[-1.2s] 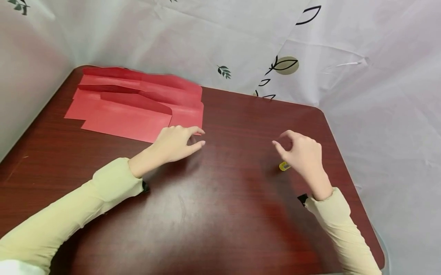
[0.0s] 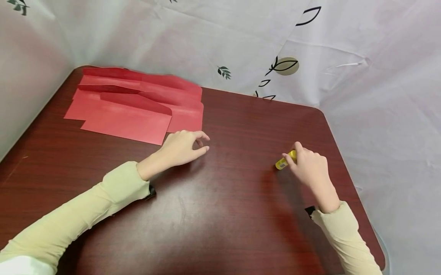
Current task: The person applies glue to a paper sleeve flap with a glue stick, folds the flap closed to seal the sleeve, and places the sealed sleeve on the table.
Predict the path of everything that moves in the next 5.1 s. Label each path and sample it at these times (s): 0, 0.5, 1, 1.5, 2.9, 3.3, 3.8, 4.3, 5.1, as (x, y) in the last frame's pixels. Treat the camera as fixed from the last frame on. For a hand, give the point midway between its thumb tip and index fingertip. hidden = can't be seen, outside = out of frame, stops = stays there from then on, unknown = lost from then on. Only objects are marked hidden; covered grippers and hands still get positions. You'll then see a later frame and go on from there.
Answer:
yellow glue stick: (283, 162) (247, 154) (220, 162) (223, 163) (218, 164) (219, 166) (218, 176) (221, 180) (218, 175)
yellow glue stick cap: (293, 154) (261, 151) (237, 158) (239, 161) (237, 166) (241, 167) (242, 176) (244, 180) (242, 177)
left hand: (205, 144) (217, 149) (225, 164) (223, 168) (214, 165) (217, 170) (215, 181) (216, 186) (216, 178)
right hand: (289, 155) (252, 153) (228, 160) (227, 165) (225, 170) (229, 172) (232, 182) (237, 187) (234, 183)

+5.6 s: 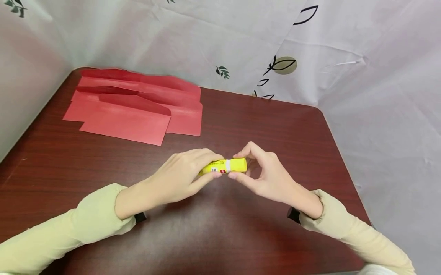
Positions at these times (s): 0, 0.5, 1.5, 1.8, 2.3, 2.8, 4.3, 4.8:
yellow glue stick: (216, 167) (216, 167) (216, 176) (214, 169) (214, 167) (206, 154) (213, 158) (215, 158)
yellow glue stick cap: (239, 165) (237, 167) (237, 178) (237, 169) (240, 167) (250, 153) (275, 165) (274, 165)
left hand: (219, 171) (215, 171) (215, 181) (215, 176) (217, 172) (207, 156) (212, 163) (214, 162)
right hand: (230, 172) (226, 174) (229, 185) (229, 176) (230, 169) (242, 157) (276, 167) (278, 164)

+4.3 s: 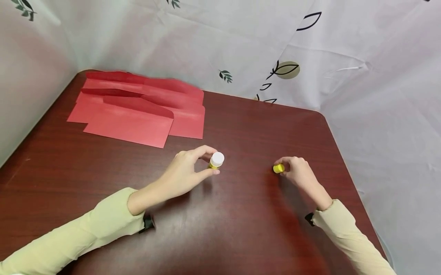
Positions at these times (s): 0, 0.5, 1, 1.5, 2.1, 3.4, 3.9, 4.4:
yellow glue stick: (216, 161) (218, 160) (225, 150) (225, 143) (224, 144) (220, 140) (219, 140) (219, 145)
left hand: (216, 166) (217, 165) (224, 151) (221, 145) (221, 145) (216, 141) (214, 142) (217, 147)
right hand: (278, 171) (280, 167) (251, 143) (231, 152) (230, 155) (230, 148) (228, 149) (231, 155)

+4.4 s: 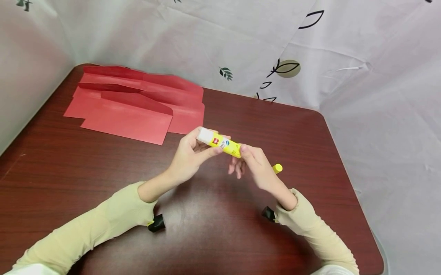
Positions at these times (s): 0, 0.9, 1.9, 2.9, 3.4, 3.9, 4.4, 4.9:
yellow glue stick: (220, 143) (224, 142) (247, 147) (259, 146) (259, 145) (262, 146) (269, 151) (270, 158)
red paper envelope: (127, 118) (127, 118) (127, 118) (129, 120) (129, 118) (164, 131) (202, 144) (214, 159)
left hand: (218, 145) (214, 142) (93, 93) (91, 112) (86, 104) unknown
right hand: (232, 154) (231, 145) (251, 147) (264, 148) (264, 147) (269, 147) (276, 149) (276, 153)

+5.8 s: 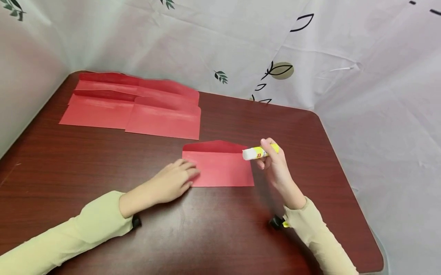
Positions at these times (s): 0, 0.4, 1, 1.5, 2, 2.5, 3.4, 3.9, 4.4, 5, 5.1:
yellow glue stick: (260, 152) (234, 144) (198, 146) (192, 147) (192, 147) (201, 146) (187, 145) (189, 145) (198, 145) (218, 147) (222, 147)
left hand: (192, 178) (205, 191) (202, 189) (202, 187) (205, 190) (205, 191) stops
right hand: (261, 145) (230, 140) (191, 143) (183, 146) (183, 145) (195, 144) (180, 141) (183, 143) (192, 144) (213, 145) (218, 145)

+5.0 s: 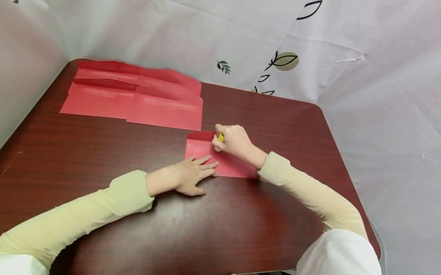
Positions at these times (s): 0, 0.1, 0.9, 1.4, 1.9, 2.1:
yellow glue stick: (220, 139) (225, 140) (253, 143) (253, 143) (241, 132) (222, 133)
right hand: (216, 137) (220, 137) (250, 141) (250, 139) (235, 129) (218, 130)

